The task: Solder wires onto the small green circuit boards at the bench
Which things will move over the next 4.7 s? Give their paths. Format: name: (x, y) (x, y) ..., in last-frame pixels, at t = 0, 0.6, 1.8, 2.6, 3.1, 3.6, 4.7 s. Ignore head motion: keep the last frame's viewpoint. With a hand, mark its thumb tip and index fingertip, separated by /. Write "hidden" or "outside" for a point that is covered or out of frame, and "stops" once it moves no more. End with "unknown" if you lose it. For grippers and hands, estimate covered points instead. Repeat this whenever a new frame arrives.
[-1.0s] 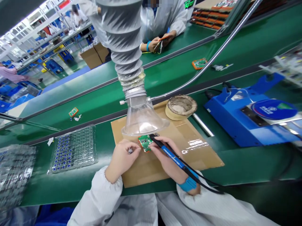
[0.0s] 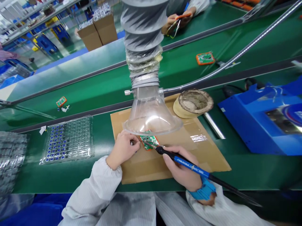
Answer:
blue soldering iron: (186, 163) (186, 163) (193, 163) (210, 164) (201, 157) (205, 161) (161, 158)
green circuit board in orange case: (150, 141) (151, 143) (149, 142) (114, 120) (107, 103) (100, 86) (100, 86)
green circuit board in orange case: (205, 58) (205, 58) (205, 58) (205, 58) (205, 58) hidden (143, 143)
left hand: (137, 143)/(138, 148) (137, 142)/(137, 148) (137, 143)/(137, 147) (115, 109)/(112, 110) (162, 84)/(167, 77) (130, 99)/(127, 102) (69, 141)/(71, 142)
right hand: (165, 153)/(165, 151) (164, 153)/(165, 151) (170, 151)/(169, 150) (183, 150)/(184, 147) (182, 148)/(183, 143) (184, 149)/(183, 146) (148, 152)/(149, 142)

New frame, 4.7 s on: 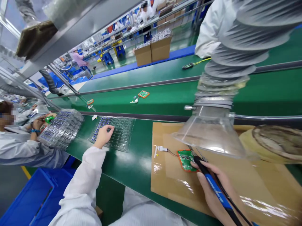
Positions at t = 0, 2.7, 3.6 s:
blue soldering iron: (213, 185) (256, 206) (296, 217)
left hand: (114, 129)/(115, 130) (181, 154)/(180, 157) (179, 149)/(180, 150)
right hand: (197, 170)/(198, 161) (222, 183)/(220, 179) (251, 190)/(248, 184)

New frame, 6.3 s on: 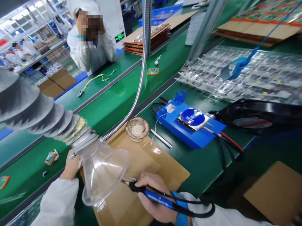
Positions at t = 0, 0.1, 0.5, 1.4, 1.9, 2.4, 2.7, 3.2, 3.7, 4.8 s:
blue soldering iron: (158, 198) (159, 201) (153, 207) (143, 209) (144, 213) (160, 215) (158, 218) (157, 219) (158, 220) (163, 210)
green circuit board in orange case: hidden hidden (127, 186) (127, 178) (129, 175) (136, 176) (138, 176) (140, 176) (141, 175) (142, 173)
right hand: (141, 192)/(138, 189) (141, 193)/(138, 191) (134, 199)/(132, 193) (125, 204)/(123, 194) (124, 204)/(122, 197) (142, 206)/(138, 203) (141, 209)/(138, 208) (140, 209)/(137, 208) (141, 211)/(137, 209) (145, 205)/(143, 200)

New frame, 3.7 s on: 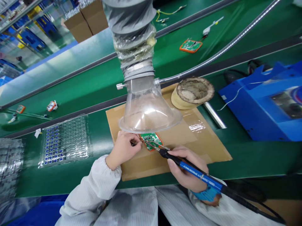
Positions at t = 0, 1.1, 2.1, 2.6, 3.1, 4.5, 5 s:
blue soldering iron: (193, 171) (201, 166) (212, 157) (200, 142) (199, 155) (169, 156) (172, 157)
green circuit board in orange case: (151, 141) (151, 140) (113, 85) (91, 89) (51, 98) stops
green circuit board in orange case: (191, 46) (191, 46) (191, 46) (204, 3) (108, 95) (138, 159) (140, 160)
small blue component: hidden hidden hidden hidden hidden (57, 158) (73, 153)
left hand: (140, 142)/(140, 147) (139, 142)/(140, 147) (106, 91)/(104, 95) (152, 67)/(165, 49) (108, 95)/(103, 95) (62, 156)/(65, 153) (74, 149)/(76, 150)
right hand: (169, 158)/(169, 155) (174, 156)/(175, 152) (184, 144)/(185, 140) (184, 137)/(185, 131) (177, 144)/(177, 142) (154, 151)/(153, 139) (154, 152)/(153, 140)

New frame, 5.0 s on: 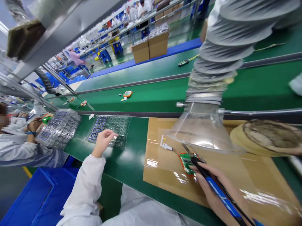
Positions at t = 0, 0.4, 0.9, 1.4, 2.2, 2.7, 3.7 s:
blue soldering iron: (217, 188) (223, 194) (225, 192) (223, 190) (268, 218) (257, 215) (269, 223)
green circuit board in orange case: (189, 163) (199, 162) (205, 157) (203, 155) (198, 159) stops
left hand: (117, 134)/(117, 136) (177, 162)/(174, 165) (190, 170)/(186, 172) (190, 167)/(185, 169) (177, 159)/(178, 163) stops
right hand: (194, 172)/(195, 162) (198, 172)/(200, 163) (195, 170)/(200, 163) (192, 168)/(197, 162) (222, 189)/(224, 187) (217, 187)/(220, 184) (223, 191)/(226, 188)

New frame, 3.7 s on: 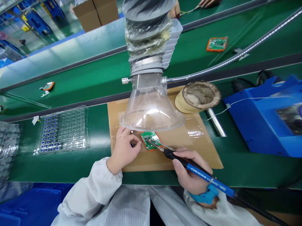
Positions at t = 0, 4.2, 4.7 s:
blue soldering iron: (200, 173) hidden (160, 161)
green circuit board in orange case: (150, 140) (64, 77) (64, 77)
green circuit board in orange case: (217, 44) hidden (145, 143)
left hand: (139, 141)/(139, 146) (62, 146)/(64, 146) (62, 146)/(61, 147)

